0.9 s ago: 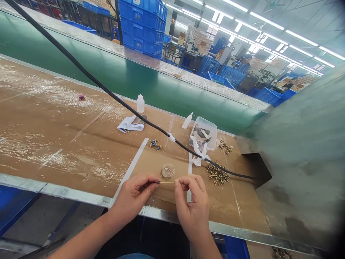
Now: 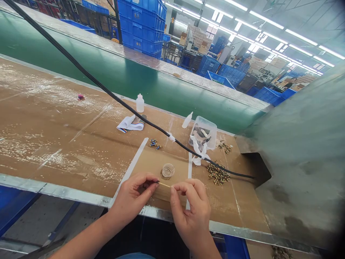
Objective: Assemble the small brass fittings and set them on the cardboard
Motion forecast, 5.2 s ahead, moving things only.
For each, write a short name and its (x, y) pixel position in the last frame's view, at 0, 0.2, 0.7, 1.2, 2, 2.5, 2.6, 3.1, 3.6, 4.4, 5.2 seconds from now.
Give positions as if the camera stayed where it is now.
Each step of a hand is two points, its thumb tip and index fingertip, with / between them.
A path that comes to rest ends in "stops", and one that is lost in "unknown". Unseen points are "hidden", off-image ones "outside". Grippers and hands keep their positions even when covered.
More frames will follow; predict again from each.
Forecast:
thin wooden toothpick: (165, 185) (166, 186) (176, 178) (172, 172) (174, 173) (167, 183) (166, 183) (177, 168) (172, 171) stops
small blue insert piece: (157, 182) (158, 181) (158, 182) (159, 181) (157, 181) (157, 182) (157, 182) (158, 181) (159, 183) (161, 184) (166, 196)
small brass fitting: hidden hidden hidden hidden hidden hidden hidden hidden hidden (210, 179) (170, 195)
right hand: (176, 191)/(174, 193) (177, 192)/(175, 194) (186, 182)/(183, 183) (180, 176)/(178, 177) (183, 176)/(181, 179) (178, 185)/(176, 189) (178, 185)/(175, 189) (187, 173)/(183, 173) (215, 175)/(211, 173) (211, 182)/(207, 179) (172, 196)/(172, 198)

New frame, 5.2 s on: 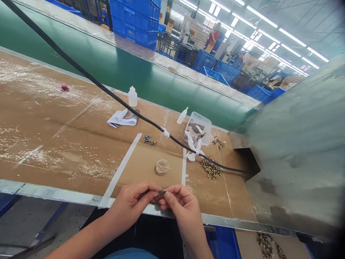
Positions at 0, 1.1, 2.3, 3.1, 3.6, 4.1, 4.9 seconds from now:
left hand: (156, 193)/(162, 195) (150, 202)/(160, 200) (155, 198)/(161, 199) (155, 195)/(159, 198) unknown
right hand: (166, 193)/(165, 194) (164, 197)/(163, 202) stops

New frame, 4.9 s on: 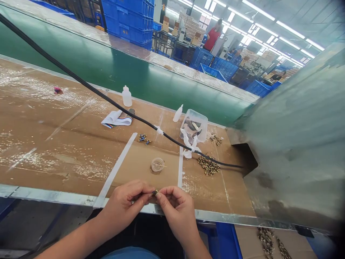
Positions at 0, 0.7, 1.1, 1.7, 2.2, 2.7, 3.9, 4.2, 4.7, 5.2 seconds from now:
left hand: (150, 193)/(155, 195) (147, 196)/(154, 198) (150, 195)/(155, 189) (149, 192)/(154, 194) (147, 196)/(153, 199) stops

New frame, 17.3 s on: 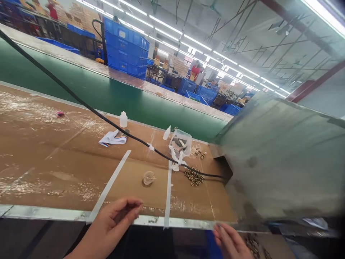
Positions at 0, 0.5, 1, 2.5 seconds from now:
small blue insert piece: hidden (144, 201) (143, 194) (140, 186)
left hand: (139, 211)/(141, 205) (142, 205)/(146, 199) (144, 197)/(146, 193) (138, 190)/(141, 187)
right hand: (216, 217)/(215, 219) (146, 203)/(148, 204) (145, 196)/(146, 197) (161, 180)/(159, 184)

